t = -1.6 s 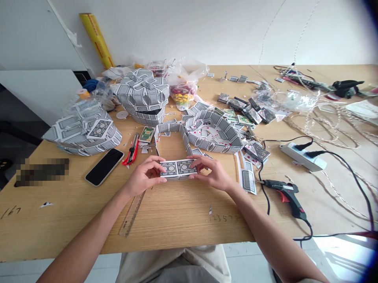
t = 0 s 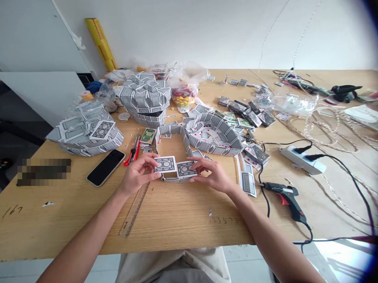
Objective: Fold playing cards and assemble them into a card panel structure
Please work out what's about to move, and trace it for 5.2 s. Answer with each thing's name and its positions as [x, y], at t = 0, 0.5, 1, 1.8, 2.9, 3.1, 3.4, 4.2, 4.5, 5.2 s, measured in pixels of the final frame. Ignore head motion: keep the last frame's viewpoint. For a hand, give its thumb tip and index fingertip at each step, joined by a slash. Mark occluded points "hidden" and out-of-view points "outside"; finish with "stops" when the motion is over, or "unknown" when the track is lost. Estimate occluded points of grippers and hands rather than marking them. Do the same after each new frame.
black-backed playing card: [165, 164] [160, 167] [175, 207] [171, 187] [163, 172] stops
left hand: [160, 175]/[157, 167] [150, 165]/[155, 168] [162, 174]/[160, 180] [166, 190]/[168, 178] [163, 181]/[164, 165] [164, 181]/[164, 165] stops
right hand: [190, 180]/[192, 173] [175, 178]/[179, 165] [168, 208]/[169, 206] [180, 190]/[182, 191] [194, 157]/[202, 168] [195, 157]/[203, 168] [194, 158]/[204, 169] [194, 159]/[204, 169] [193, 159]/[204, 170] [193, 164]/[192, 162]

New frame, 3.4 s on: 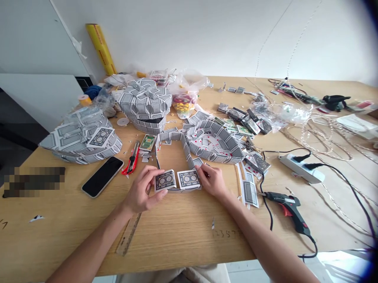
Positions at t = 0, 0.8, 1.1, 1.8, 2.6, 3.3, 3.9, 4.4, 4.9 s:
black-backed playing card: [165, 181] [165, 182] [166, 182] [166, 181] [178, 223] [161, 219] stops
clear plastic ruler: [129, 231] [129, 231] [129, 231] [129, 231] [138, 209] [134, 226] [147, 225] stops
left hand: [164, 190]/[165, 173] [165, 191]/[167, 173] [166, 191]/[168, 173] [166, 189]/[167, 172] [134, 218]/[126, 218] [138, 224]/[133, 213] [147, 222]/[150, 209] [151, 232]/[153, 208] [151, 231]/[153, 208]
right hand: [196, 167]/[206, 179] [195, 168]/[206, 179] [195, 168]/[206, 180] [195, 174]/[194, 172] [174, 222]/[181, 212] [160, 217]/[157, 211] [160, 214]/[157, 211] stops

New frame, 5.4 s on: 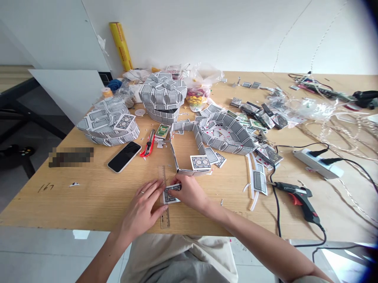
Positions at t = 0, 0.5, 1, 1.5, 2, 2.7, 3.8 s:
black-backed playing card: [172, 194] [173, 194] [173, 194] [172, 194] [172, 195] [164, 194] [170, 194]
left hand: [165, 203]/[167, 185] [165, 204]/[167, 186] [165, 204]/[166, 193] [163, 206]/[166, 200] [163, 207]/[167, 198] stops
right hand: [172, 191]/[172, 188] [172, 191]/[172, 188] [171, 191]/[172, 188] [173, 191]/[172, 189] [167, 180]/[171, 182] [170, 172]/[169, 180] [171, 195]/[171, 190]

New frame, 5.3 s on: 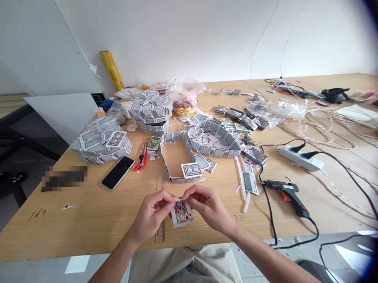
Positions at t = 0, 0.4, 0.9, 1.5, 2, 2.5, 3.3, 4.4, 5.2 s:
black-backed playing card: [182, 212] [186, 211] [184, 206] [175, 168] stops
left hand: [175, 201]/[177, 205] [179, 203]/[177, 203] [177, 201]/[177, 199] [163, 164]/[163, 164] [162, 167]/[164, 167] [163, 168]/[166, 169] [173, 174]/[168, 182] [173, 175]/[170, 180] [173, 174]/[173, 164]
right hand: [183, 198]/[184, 202] [187, 200]/[182, 206] [187, 201]/[187, 205] [175, 175]/[167, 162] [174, 176]/[165, 168] [175, 176]/[165, 169] [171, 171]/[170, 164] [171, 177]/[171, 173] [193, 177]/[185, 159]

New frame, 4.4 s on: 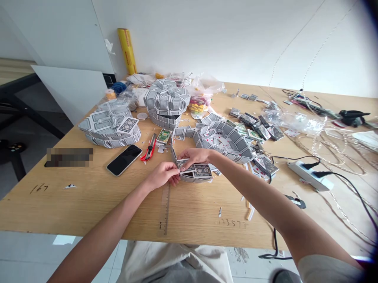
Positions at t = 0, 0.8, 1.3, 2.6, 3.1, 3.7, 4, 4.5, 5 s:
black-backed playing card: [202, 171] [203, 169] [204, 169] [202, 169] [202, 169] [201, 169] [202, 167] [198, 203] [182, 206]
left hand: [184, 171]/[178, 176] [184, 170]/[185, 160] [192, 172]/[195, 161] [191, 179]/[191, 164] [188, 182]/[189, 169] [187, 182]/[183, 172] [187, 182]/[184, 172] [173, 191]/[172, 185] [164, 240]/[170, 203]
right hand: [182, 174]/[180, 169] [203, 177]/[197, 157] [208, 178]/[199, 164] [210, 180]/[198, 165] [209, 178]/[199, 165] [208, 178]/[206, 173] [210, 176]/[205, 171] [207, 217]/[195, 200] [182, 205]/[179, 205]

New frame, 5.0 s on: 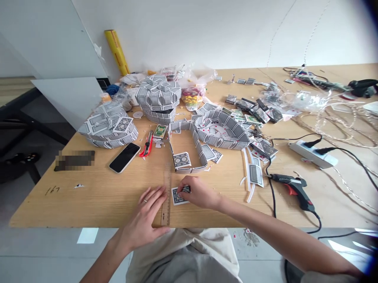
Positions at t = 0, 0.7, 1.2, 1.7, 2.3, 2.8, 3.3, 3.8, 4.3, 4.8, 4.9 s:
black-backed playing card: [181, 195] [180, 195] [181, 195] [183, 196] [179, 194] [174, 195] [176, 195] [178, 194] [186, 194] [189, 190] [193, 192]
left hand: [167, 226]/[169, 192] [178, 227]/[177, 196] [179, 227]/[176, 198] [179, 227]/[177, 199] [179, 225]/[177, 199] [180, 226]/[177, 201] [178, 225]/[178, 199] [179, 226]/[178, 199] [170, 220]/[170, 194] [184, 184]/[184, 188] [187, 184]/[188, 187]
right hand: [181, 194]/[178, 194] [180, 194]/[178, 191] [180, 193]/[179, 191] [180, 191]/[179, 189] [181, 182]/[178, 190] [179, 183]/[176, 193] unknown

